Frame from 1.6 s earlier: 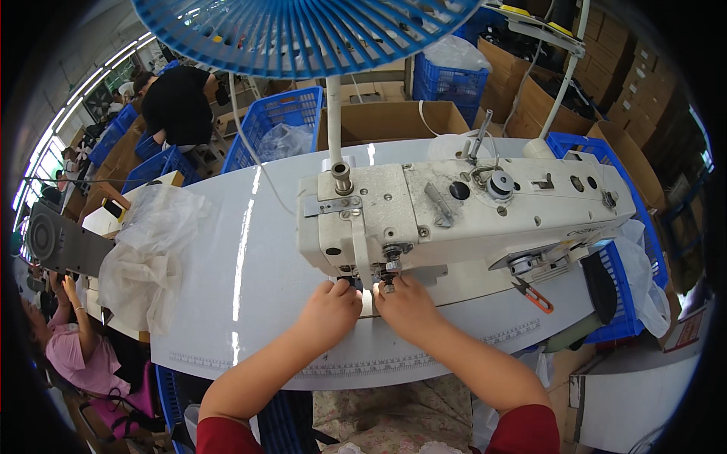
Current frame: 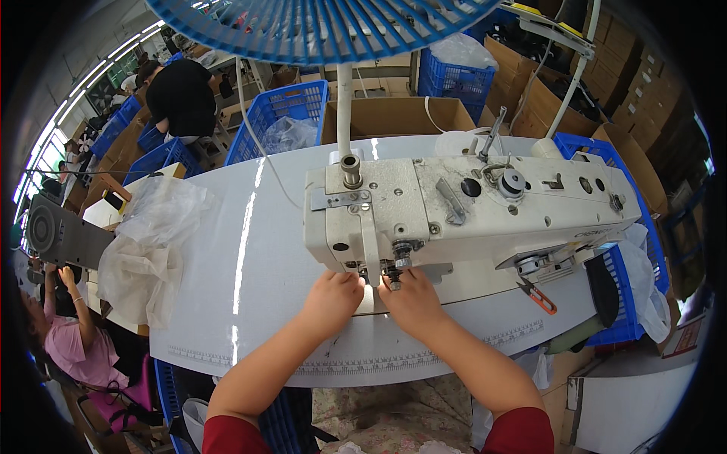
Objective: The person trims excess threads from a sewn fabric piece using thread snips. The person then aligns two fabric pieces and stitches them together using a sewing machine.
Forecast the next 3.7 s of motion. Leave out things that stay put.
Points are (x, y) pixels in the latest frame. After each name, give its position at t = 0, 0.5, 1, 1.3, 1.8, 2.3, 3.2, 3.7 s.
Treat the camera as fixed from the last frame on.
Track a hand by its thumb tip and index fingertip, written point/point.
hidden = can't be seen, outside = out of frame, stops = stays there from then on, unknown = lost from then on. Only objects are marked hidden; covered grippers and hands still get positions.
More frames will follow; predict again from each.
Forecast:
orange thread snips: (540, 299) (540, 299) (540, 299) (540, 299) (540, 299) (540, 299) (519, 296) (356, 283)
left hand: (354, 296)/(357, 286) (352, 281)/(350, 276) (350, 279)/(347, 281) (350, 278)/(348, 279) (345, 283)/(345, 282) (347, 279)/(345, 277) (312, 293)/(313, 286) (318, 290)/(319, 270)
right hand: (389, 294)/(386, 285) (393, 290)/(387, 281) (391, 290)/(386, 284) (390, 288)/(383, 279) (391, 288)/(383, 281) (386, 285)/(383, 280) (519, 307)/(520, 291) (362, 295)/(362, 276)

